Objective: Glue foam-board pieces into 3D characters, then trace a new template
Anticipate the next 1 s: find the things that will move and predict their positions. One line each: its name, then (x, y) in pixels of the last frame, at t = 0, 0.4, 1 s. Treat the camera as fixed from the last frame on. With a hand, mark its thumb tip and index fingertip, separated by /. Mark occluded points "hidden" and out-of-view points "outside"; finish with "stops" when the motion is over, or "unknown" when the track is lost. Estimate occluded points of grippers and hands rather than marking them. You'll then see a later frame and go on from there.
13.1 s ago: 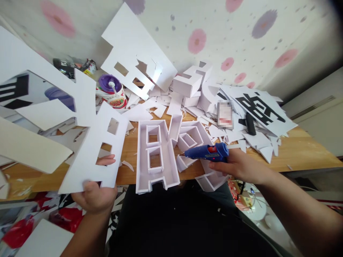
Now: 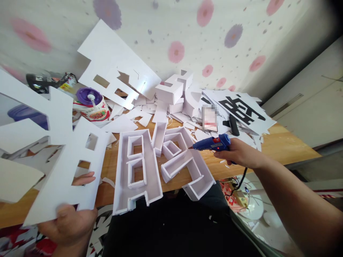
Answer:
blue hot glue gun: (214, 143) (209, 161) (204, 169)
right hand: (212, 154)/(214, 154) (209, 174)/(209, 174) (204, 183)/(200, 181)

